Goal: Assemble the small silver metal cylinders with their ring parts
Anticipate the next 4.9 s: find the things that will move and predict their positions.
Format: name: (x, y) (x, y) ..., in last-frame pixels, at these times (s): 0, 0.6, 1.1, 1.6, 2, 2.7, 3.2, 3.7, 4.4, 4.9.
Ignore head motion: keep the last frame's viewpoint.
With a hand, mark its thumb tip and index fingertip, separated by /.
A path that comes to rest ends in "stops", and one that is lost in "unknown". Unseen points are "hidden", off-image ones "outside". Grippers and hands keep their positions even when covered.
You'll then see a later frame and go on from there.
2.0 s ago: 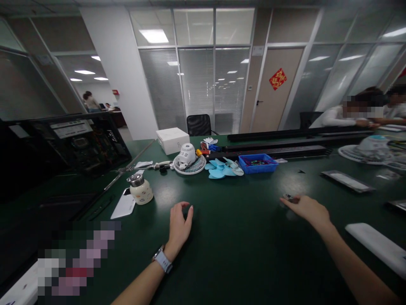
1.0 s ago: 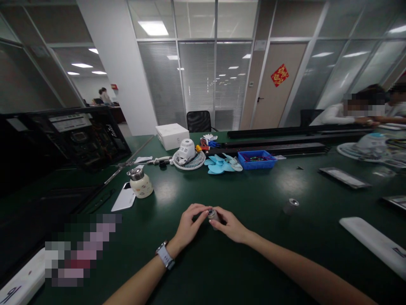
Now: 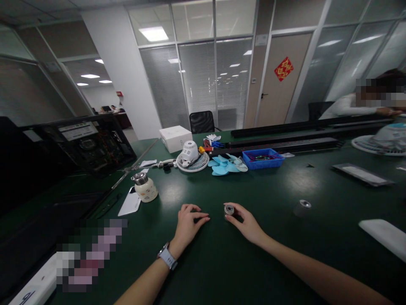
small silver metal cylinder: (229, 211) (228, 212) (232, 208) (229, 209) (239, 202) (291, 194) stops
tiny dark ring part: (209, 217) (207, 217) (207, 217) (207, 217) (207, 217) (207, 217) (207, 217) (208, 214) (289, 186) (293, 188)
left hand: (209, 218)/(209, 214) (201, 209)/(201, 205) (200, 209)/(202, 208) (211, 221)/(208, 213) (210, 220)/(208, 214) (210, 218)/(207, 212) (196, 205)/(198, 204) (198, 206)/(199, 206) stops
right hand: (227, 216)/(224, 204) (222, 220)/(227, 208) (234, 206)/(225, 205) (227, 216)/(225, 204) (237, 205)/(237, 197) (288, 192)/(292, 189) (252, 193)/(252, 186) (212, 213)/(212, 210) (290, 186)/(290, 186) (309, 215)/(298, 205)

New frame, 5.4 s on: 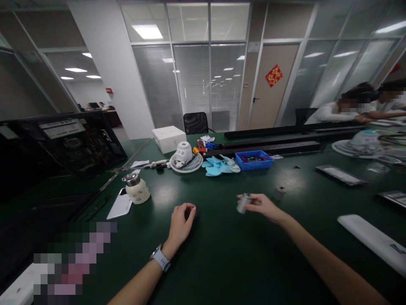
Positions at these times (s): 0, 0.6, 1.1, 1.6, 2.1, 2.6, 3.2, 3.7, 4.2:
small silver metal cylinder: (244, 203) (215, 224) (222, 212) (224, 210) (224, 211) (246, 196) (286, 204) stops
tiny dark ring part: hidden (209, 212) (202, 210) (201, 218) (200, 218) (200, 218) (200, 218) (200, 218) (261, 191)
left hand: (195, 208)/(195, 209) (205, 215)/(210, 211) (201, 212)/(202, 210) (200, 215)/(200, 209) (191, 206)/(192, 206) stops
right hand: (246, 207)/(238, 198) (216, 216)/(208, 220) (220, 217)/(220, 205) (222, 217)/(224, 203) (220, 216)/(224, 207) (249, 197)/(248, 192) (287, 205)/(289, 200) (202, 224)/(200, 212) (262, 197)/(260, 191)

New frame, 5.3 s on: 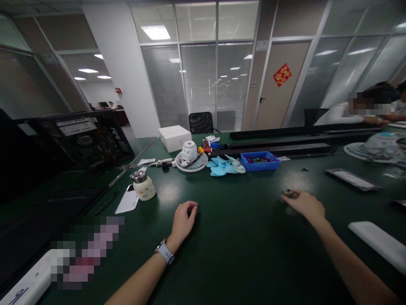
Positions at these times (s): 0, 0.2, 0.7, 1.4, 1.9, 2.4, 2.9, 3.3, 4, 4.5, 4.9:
small silver metal cylinder: (287, 196) (284, 197) (228, 212) (223, 215) (227, 210) (227, 211) (237, 204) (235, 209) (287, 194) (285, 194) (283, 195)
tiny dark ring part: hidden hidden hidden (218, 208) (205, 214) (202, 214) stops
left hand: (196, 207)/(198, 206) (196, 207)/(198, 207) (211, 216)/(212, 208) (216, 209)/(217, 206) (203, 215)/(203, 211) (200, 207)/(200, 205) (203, 214)/(203, 210) (204, 217)/(204, 210) (202, 214)/(202, 209) (193, 203)/(194, 202) (192, 203)/(194, 203)
right hand: (281, 195)/(290, 194) (282, 193)/(291, 194) (225, 216)/(227, 210) (220, 223)/(221, 213) (225, 216)/(225, 207) (227, 213)/(224, 205) (237, 208)/(238, 198) (232, 216)/(233, 203) (283, 193)/(288, 189) (266, 189)/(269, 178) (200, 220)/(200, 214)

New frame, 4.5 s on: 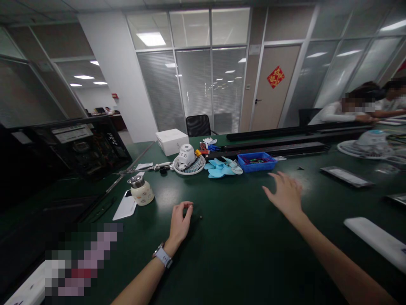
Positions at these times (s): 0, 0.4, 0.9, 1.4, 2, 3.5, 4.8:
small silver metal cylinder: (290, 206) (290, 206) (290, 206) (290, 206) (290, 206) (222, 218) (230, 212)
tiny dark ring part: (200, 217) (198, 217) (279, 185) (279, 187) stops
left hand: (191, 206)/(193, 204) (190, 206)/(193, 205) (191, 206)/(192, 206) (191, 206)/(193, 205) (191, 206)/(193, 206) (212, 221)/(214, 210) (201, 215)/(198, 204)
right hand: (262, 188)/(265, 178) (198, 222)/(198, 216) (280, 184)/(279, 184) (281, 187)/(281, 188) (281, 186)/(280, 187) (220, 228)/(216, 217) (223, 219)/(227, 205)

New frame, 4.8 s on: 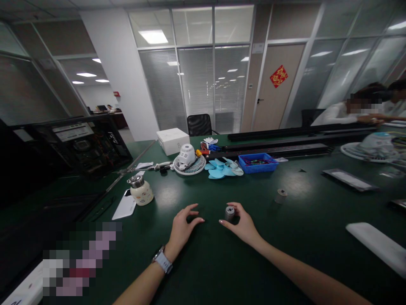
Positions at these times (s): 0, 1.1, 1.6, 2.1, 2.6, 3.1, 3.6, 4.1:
small silver metal cylinder: (281, 196) (281, 196) (281, 196) (281, 196) (281, 196) (281, 196) (282, 197) (256, 195)
small silver metal cylinder: (230, 214) (280, 200) (288, 208) stops
tiny dark ring part: (200, 216) (200, 216) (200, 216) (200, 216) (272, 191) (290, 203) hidden hidden
left hand: (201, 217)/(197, 205) (194, 210)/(195, 208) (194, 209)/(194, 208) (192, 209)/(193, 206) (192, 209)/(192, 207) (193, 210)/(193, 207) (194, 210)/(193, 207) (197, 211)/(196, 206)
right hand: (222, 221)/(227, 206) (277, 203)/(278, 197) (286, 207)/(285, 196) (198, 224)/(198, 211) (274, 198)/(269, 193) (292, 205)/(290, 203) (277, 195)/(285, 193) (254, 197)/(256, 191)

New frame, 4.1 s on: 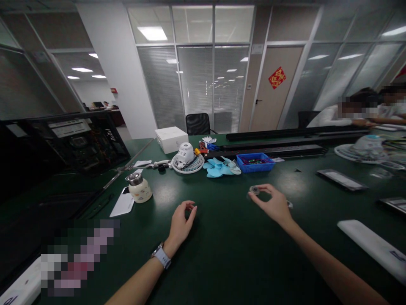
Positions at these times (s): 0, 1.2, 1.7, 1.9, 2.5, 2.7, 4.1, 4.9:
small silver metal cylinder: (253, 193) (228, 211) (233, 210) (237, 208) (280, 198) hidden (280, 198) (280, 198)
tiny dark ring part: hidden (202, 216) (201, 217) (201, 217) (201, 217) (201, 217) (281, 192) (282, 193)
left hand: (196, 209)/(195, 204) (201, 218)/(201, 213) (195, 210)/(196, 207) (194, 210)/(197, 208) (194, 211)/(196, 209) (193, 210)/(195, 208) (191, 212)/(193, 207) (190, 213)/(193, 207)
right hand: (251, 195)/(254, 190) (226, 214)/(228, 205) (233, 207)/(226, 202) (239, 205)/(233, 199) (278, 196)/(284, 193) (271, 189)/(279, 180) (284, 193)/(283, 192) (290, 198)/(289, 195)

